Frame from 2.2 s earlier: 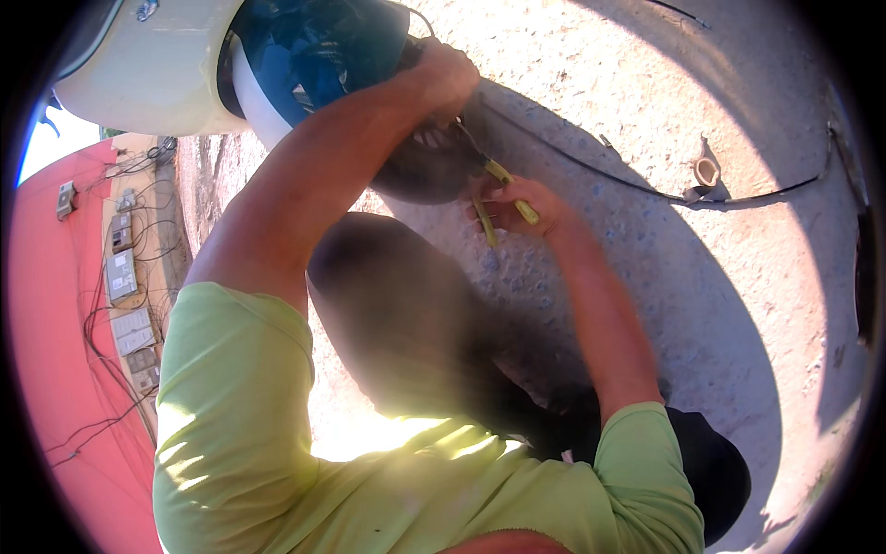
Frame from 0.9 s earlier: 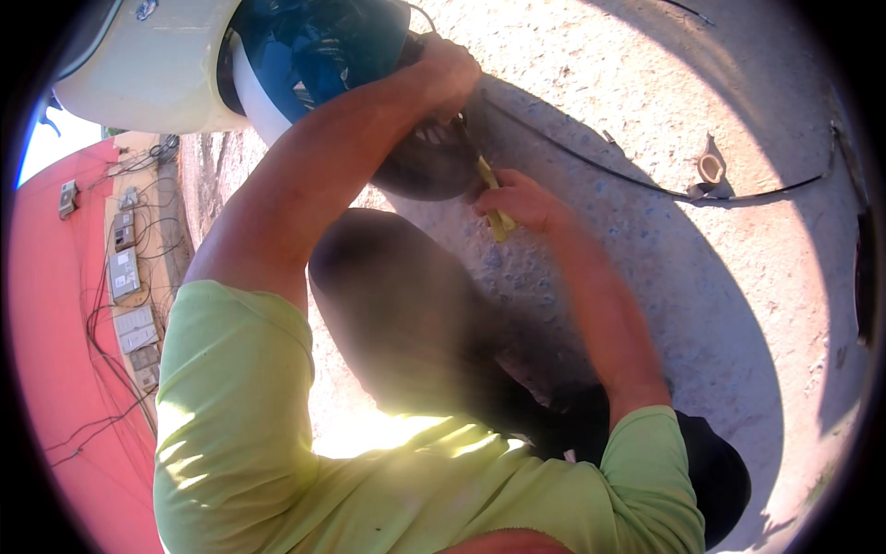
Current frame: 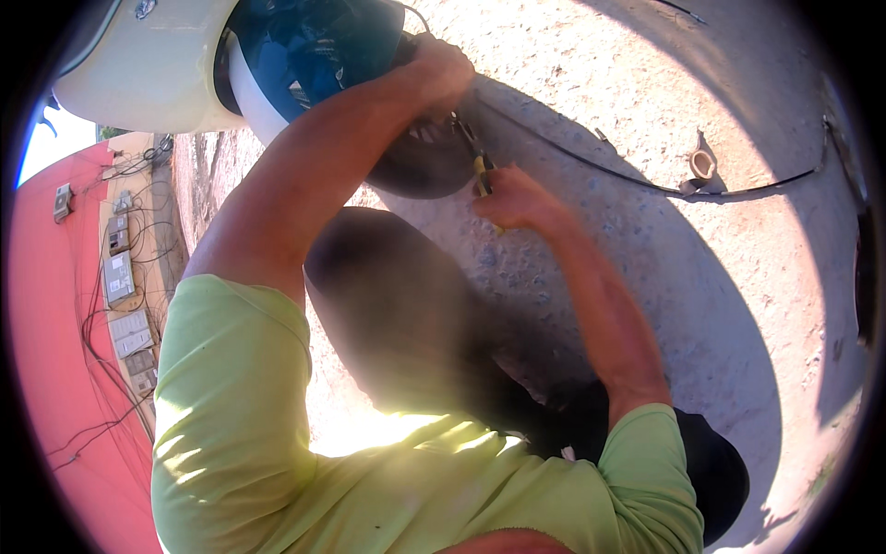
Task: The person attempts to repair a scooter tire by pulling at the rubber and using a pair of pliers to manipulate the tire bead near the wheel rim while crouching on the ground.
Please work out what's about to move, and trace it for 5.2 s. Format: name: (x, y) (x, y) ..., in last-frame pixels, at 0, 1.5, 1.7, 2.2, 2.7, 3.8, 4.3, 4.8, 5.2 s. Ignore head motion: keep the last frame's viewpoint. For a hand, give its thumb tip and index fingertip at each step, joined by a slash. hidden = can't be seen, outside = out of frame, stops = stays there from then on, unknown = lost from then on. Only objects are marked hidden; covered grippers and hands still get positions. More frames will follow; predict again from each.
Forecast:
right hand: (482, 202)/(482, 196) (468, 194)/(471, 195) (476, 200)/(470, 199) (489, 201)/(480, 190) (477, 200)/(483, 186) (480, 197)/(484, 179) (472, 199)/(481, 181) (491, 187)/(469, 181) (483, 196)/(470, 184)

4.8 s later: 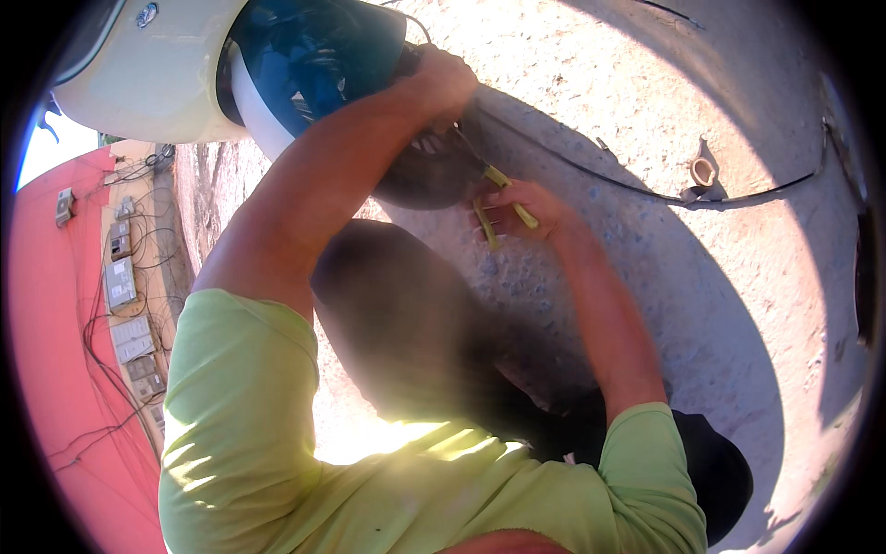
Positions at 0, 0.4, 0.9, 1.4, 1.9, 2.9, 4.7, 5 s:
yellow-handled pliers: (489, 184) (488, 180) (474, 170) (475, 177) (490, 183) (477, 182) (493, 183) (492, 183)
right hand: (491, 199)/(469, 192) (483, 207)/(471, 195) (472, 206)/(484, 191) (473, 211)/(470, 194) (497, 202)/(475, 194) (473, 211)/(468, 207) (489, 200)/(471, 195) (490, 205)/(472, 196)

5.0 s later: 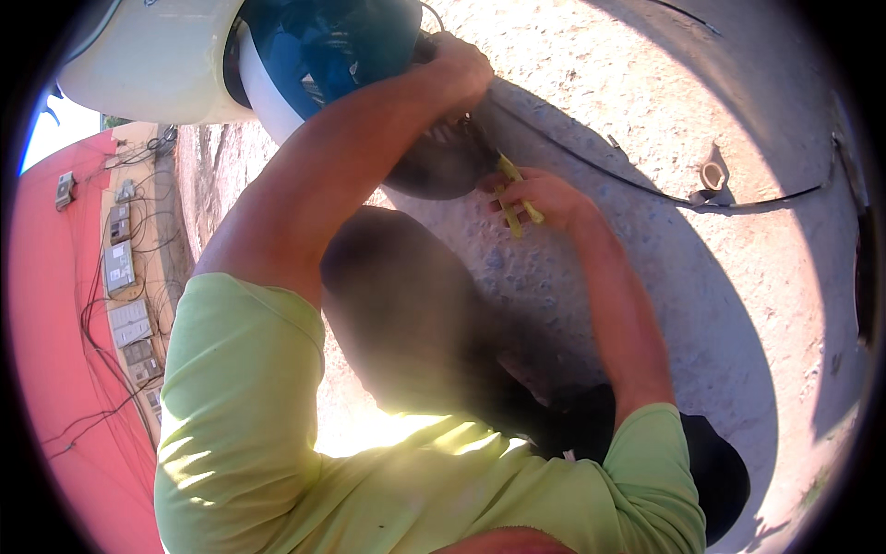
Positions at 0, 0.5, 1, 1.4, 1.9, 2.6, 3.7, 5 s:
yellow-handled pliers: (505, 175) (488, 163) (500, 175) (509, 171) (487, 160) (493, 159) (508, 179) (575, 178)
left hand: (445, 107)/(462, 85) (449, 111)/(464, 85) (447, 112)/(463, 84) (447, 110)/(464, 84) (446, 113)/(462, 85) (447, 116)/(462, 83) (448, 113)/(463, 84) (85, 185)/(84, 158)
right hand: (502, 197)/(483, 187) (493, 199)/(494, 183) (496, 201)/(483, 193) (506, 199)/(493, 190) (495, 195)/(495, 184) (498, 206)/(499, 177) (510, 203)/(496, 192) (648, 486)/(640, 488)

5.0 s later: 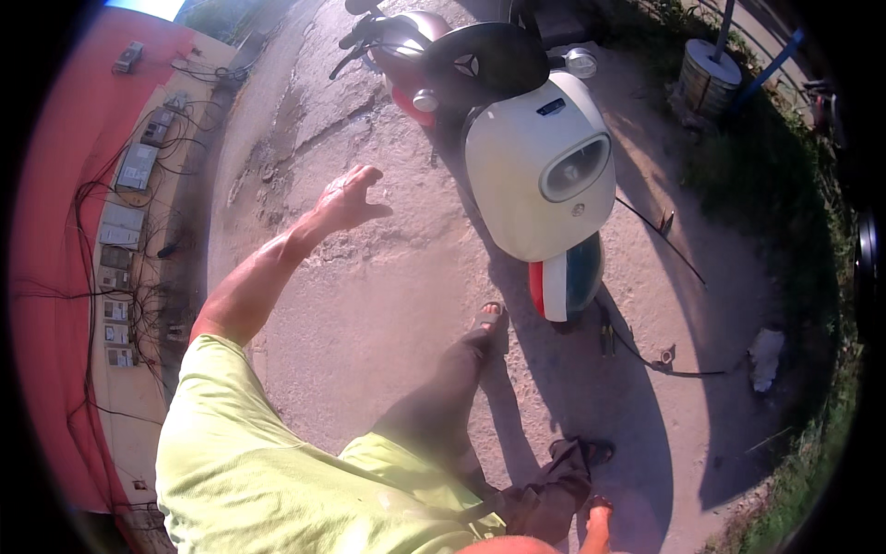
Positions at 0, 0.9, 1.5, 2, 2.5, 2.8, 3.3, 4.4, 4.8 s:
left hand: (386, 211)/(378, 176) (367, 73)/(375, 22) (339, 62)/(348, 30) (341, 51)/(362, 17) (351, 46)/(362, 13) (348, 50)/(356, 17) (341, 56)/(344, 24) (310, 84)/(301, 58) (353, 305)/(369, 294)
right hand: (595, 492)/(591, 494) (484, 460)/(484, 457) (483, 439)/(483, 437) (477, 376)/(474, 372) (474, 393)/(471, 391) (479, 394)/(475, 392) (480, 397)/(479, 396) (500, 428)/(498, 423) (518, 435)/(516, 431)

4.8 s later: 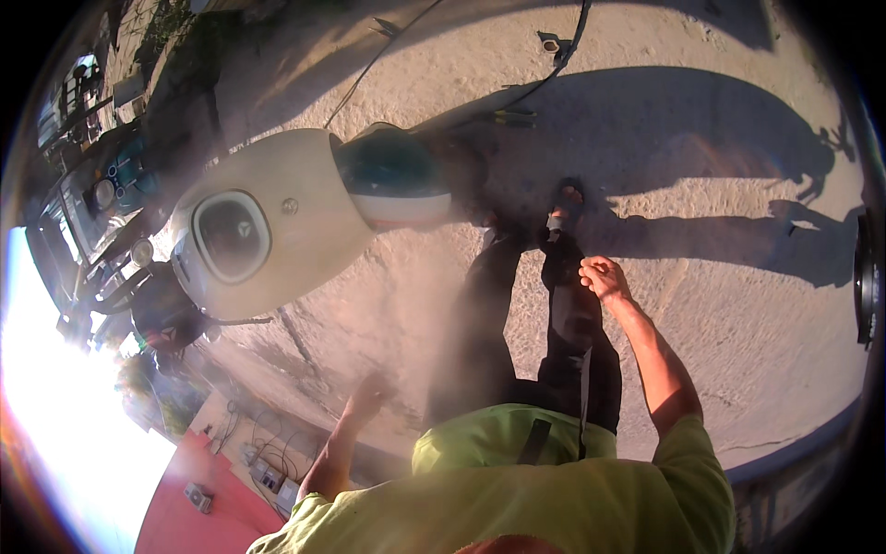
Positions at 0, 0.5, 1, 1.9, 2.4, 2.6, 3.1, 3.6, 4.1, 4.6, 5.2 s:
yellow-handled pliers: (514, 118) (514, 118) (514, 118) (490, 131) (490, 143) (485, 143) (489, 138) (495, 140) stops
left hand: (390, 395)/(385, 376) (422, 302)/(414, 283) (537, 185)/(528, 176) (495, 121)/(498, 117) (486, 134)/(488, 131) (482, 136)/(485, 131) (484, 133)/(486, 129) (494, 141)/(500, 132) (493, 145)/(495, 121) (495, 133)/(497, 126) (491, 137)/(492, 125)
right hand: (583, 267)/(580, 265) (562, 241)/(561, 237) (531, 149)/(527, 134) (505, 141)/(502, 129) (513, 156)/(510, 152) (504, 155)/(497, 148) (510, 147)/(505, 144) (512, 145)/(509, 147) (515, 137)/(502, 128) (519, 161)/(495, 130) (510, 143)/(513, 143)

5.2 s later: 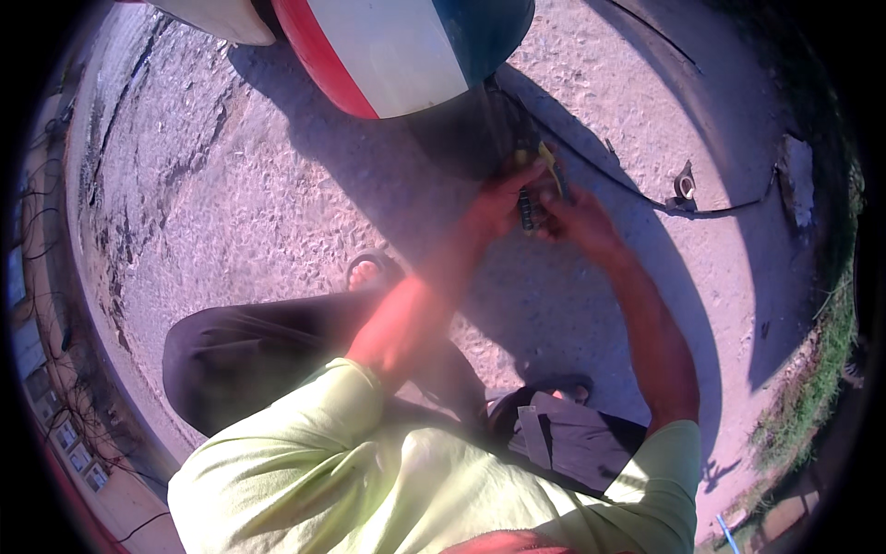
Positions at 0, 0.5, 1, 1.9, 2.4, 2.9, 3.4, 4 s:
yellow-handled pliers: (533, 172) (527, 171) (523, 163) (521, 165) (525, 173) (537, 167) (528, 169) (518, 193)
left hand: (539, 159)/(551, 152) (513, 150)/(547, 150) (501, 152)/(542, 151) (519, 172)/(548, 162) (525, 178)/(538, 186) (557, 164)/(552, 169) (526, 168)/(545, 163) (383, 214)/(383, 190)
right hand: (542, 194)/(536, 199) (532, 209)/(532, 185) (517, 212)/(517, 183) (526, 194)/(521, 173) (561, 180)/(511, 171) (518, 218)/(532, 176) (530, 208)/(531, 161) (511, 223)/(506, 215)

